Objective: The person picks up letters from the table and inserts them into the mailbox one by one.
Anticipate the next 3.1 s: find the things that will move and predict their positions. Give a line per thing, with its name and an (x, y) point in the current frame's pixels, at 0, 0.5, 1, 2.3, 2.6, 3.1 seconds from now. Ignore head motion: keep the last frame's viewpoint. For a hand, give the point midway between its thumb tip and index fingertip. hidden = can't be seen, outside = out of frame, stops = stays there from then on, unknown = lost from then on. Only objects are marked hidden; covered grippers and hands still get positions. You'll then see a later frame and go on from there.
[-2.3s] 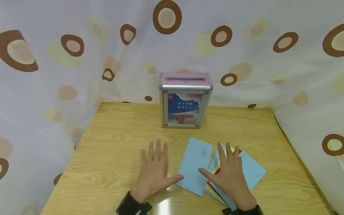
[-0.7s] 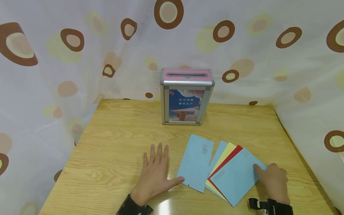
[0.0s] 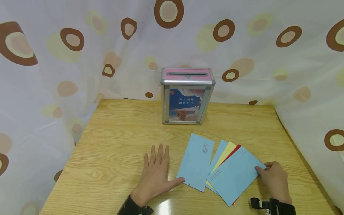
light blue envelope: (236, 175) (240, 171) (236, 165) (198, 148) (196, 137) (188, 119)
left hand: (179, 159) (181, 158) (190, 159) (186, 155) (183, 144) (177, 129)
right hand: (262, 164) (267, 156) (260, 145) (214, 129) (213, 120) (209, 103)

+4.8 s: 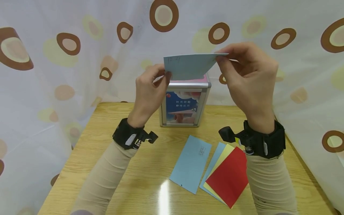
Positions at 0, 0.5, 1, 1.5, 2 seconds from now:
right hand: (221, 59) (218, 59) (216, 61) (212, 63) unknown

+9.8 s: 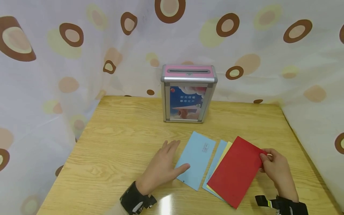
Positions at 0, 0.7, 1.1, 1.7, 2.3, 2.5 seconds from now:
red envelope: (237, 171) (218, 161) (211, 155) (203, 148) (195, 119) hidden
left hand: (188, 150) (203, 162) (197, 168) (190, 156) (181, 128) unknown
right hand: (260, 150) (239, 136) (232, 132) (223, 130) (222, 106) unknown

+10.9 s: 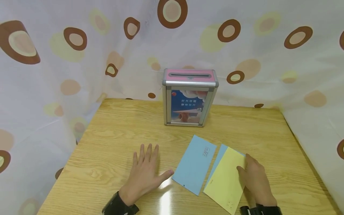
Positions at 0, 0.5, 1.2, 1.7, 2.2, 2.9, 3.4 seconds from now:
yellow envelope: (226, 180) (225, 180) (224, 182) (216, 179) (212, 174) (204, 141) (202, 118)
right hand: (243, 159) (246, 159) (245, 156) (239, 152) (233, 146) (210, 149) (206, 133)

